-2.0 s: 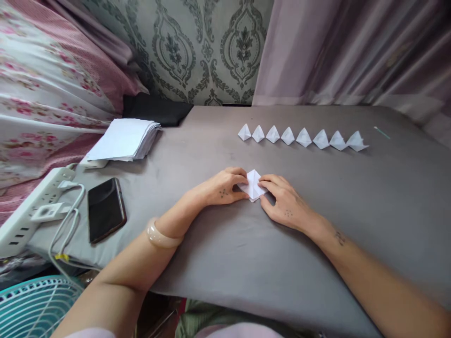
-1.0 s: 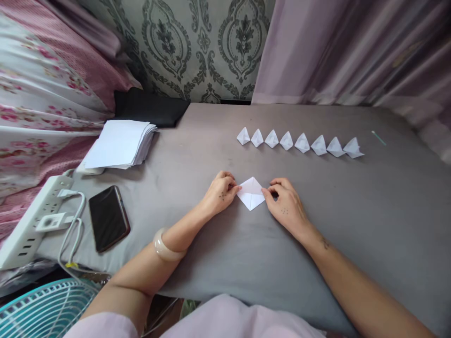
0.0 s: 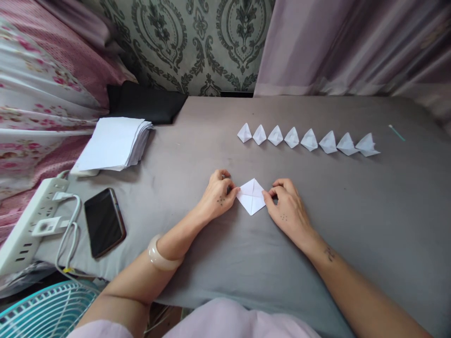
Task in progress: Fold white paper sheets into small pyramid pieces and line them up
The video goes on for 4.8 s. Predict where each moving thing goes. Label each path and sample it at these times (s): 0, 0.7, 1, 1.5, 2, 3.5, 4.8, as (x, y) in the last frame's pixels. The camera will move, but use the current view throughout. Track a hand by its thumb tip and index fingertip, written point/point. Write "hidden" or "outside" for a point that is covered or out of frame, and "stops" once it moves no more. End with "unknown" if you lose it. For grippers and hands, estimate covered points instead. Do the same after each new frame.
left hand: (238, 189)/(236, 192) (237, 187)/(234, 192) (235, 180)/(233, 188) (237, 189)/(235, 189) (236, 193)/(255, 191) (221, 178)/(230, 177) (247, 191)/(242, 178)
right hand: (265, 193)/(268, 198) (265, 193)/(268, 199) (264, 193)/(268, 199) (264, 193)/(268, 198) (268, 196)/(272, 197) (236, 210)/(234, 192) (259, 191)/(260, 185)

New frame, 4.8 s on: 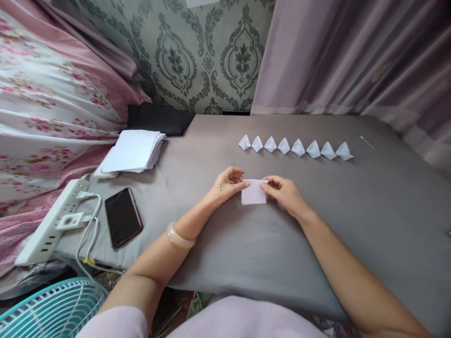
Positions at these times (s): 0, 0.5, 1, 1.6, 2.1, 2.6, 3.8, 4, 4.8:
white folded paper piece: (254, 192) (252, 175) (255, 182) (250, 187) stops
left hand: (250, 185)/(245, 177) (253, 182)/(250, 176) (246, 182)/(249, 182) (241, 191)/(243, 192) (241, 188)/(238, 194) (239, 189)/(240, 192) (240, 186)/(236, 192) stops
right hand: (260, 185)/(260, 182) (258, 184)/(257, 183) (266, 184)/(261, 181) (260, 192)/(255, 191) (257, 185)/(257, 188) (255, 184)/(257, 188) (254, 183)/(259, 188) stops

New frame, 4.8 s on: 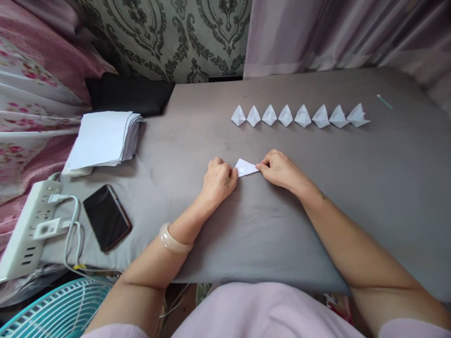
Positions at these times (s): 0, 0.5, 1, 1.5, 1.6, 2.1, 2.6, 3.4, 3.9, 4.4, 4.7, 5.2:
white folded paper piece: (245, 168) (245, 168) (251, 168) (249, 168) (249, 168) (249, 168) (244, 171) (236, 171) (236, 171) (236, 172) (236, 170) (244, 168)
left hand: (235, 170)/(232, 177) (235, 170)/(233, 169) (237, 172)/(252, 169) (237, 171)/(252, 168) (237, 171)/(252, 168) (234, 171)/(253, 168) (236, 169)/(251, 167) (217, 156)/(223, 153) (218, 156)/(224, 154) (218, 157)/(225, 155) (229, 164)/(234, 162) (238, 173)/(240, 161)
right hand: (257, 165)/(261, 172) (257, 166)/(260, 171) (265, 165)/(265, 167) (262, 166)/(263, 168) (262, 167)/(263, 169) (261, 166)/(263, 169) (258, 171)/(248, 172) (244, 189)/(232, 178) (241, 190)/(230, 179) (244, 184)/(234, 173) (243, 182)/(234, 176) (257, 168)/(254, 162)

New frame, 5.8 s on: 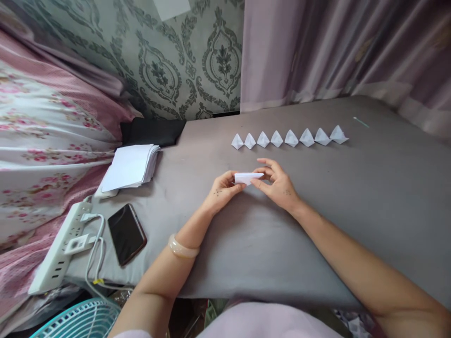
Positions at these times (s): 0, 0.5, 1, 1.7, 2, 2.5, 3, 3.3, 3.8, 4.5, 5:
white folded paper piece: (247, 178) (247, 184) (256, 188) (248, 174) (252, 179) (249, 175) (244, 174) (248, 174) (252, 190) (252, 193) (249, 176)
left hand: (247, 185)/(244, 179) (253, 189)/(246, 184) (253, 188)/(253, 185) (248, 182)/(246, 182) (252, 186)/(250, 188) (247, 180)/(243, 187) (245, 179)/(242, 186) (244, 181)/(241, 187) (245, 180)/(250, 192) (251, 196)/(249, 200) (249, 185)/(242, 182)
right hand: (251, 182)/(254, 166) (254, 179)/(251, 179) (260, 172)/(256, 177) (253, 179)/(251, 180) (256, 177)/(254, 181) (264, 171)/(258, 168) (251, 185)/(248, 171) (251, 180)/(251, 179) (257, 188)/(256, 196) (258, 191)/(258, 200) (253, 181)/(258, 179)

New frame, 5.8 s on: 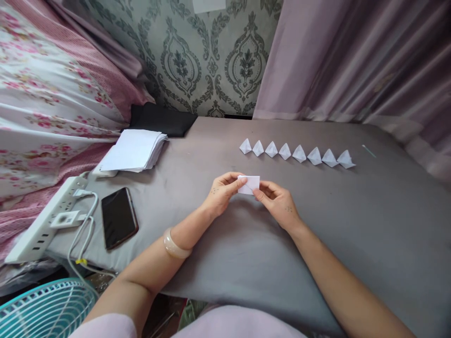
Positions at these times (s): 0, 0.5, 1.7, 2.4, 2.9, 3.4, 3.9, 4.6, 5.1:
white folded paper piece: (249, 185) (256, 189) (256, 192) (254, 191) (248, 195) stops
left hand: (247, 180)/(244, 180) (256, 194)/(255, 188) (262, 198)/(251, 202) (252, 190)/(247, 195) (242, 192)/(241, 192) (243, 200)/(245, 198) (244, 193)/(242, 198) (243, 190)/(240, 195) (243, 190)/(241, 194)
right hand: (253, 190)/(253, 184) (265, 181)/(262, 185) (259, 184)/(256, 190) (257, 190)/(258, 193) (254, 194)/(255, 192) (260, 203)/(249, 198) (257, 195)/(254, 199) (255, 192)/(256, 197) (257, 194)/(257, 196)

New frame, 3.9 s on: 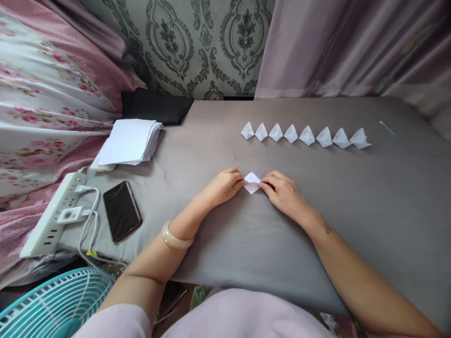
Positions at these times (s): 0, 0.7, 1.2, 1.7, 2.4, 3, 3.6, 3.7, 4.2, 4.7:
left hand: (247, 182)/(245, 187) (246, 178)/(243, 183) (246, 178)/(244, 182) (245, 180)/(243, 183) (244, 179)/(241, 183) (244, 179)/(247, 174) (244, 179)/(254, 176) stops

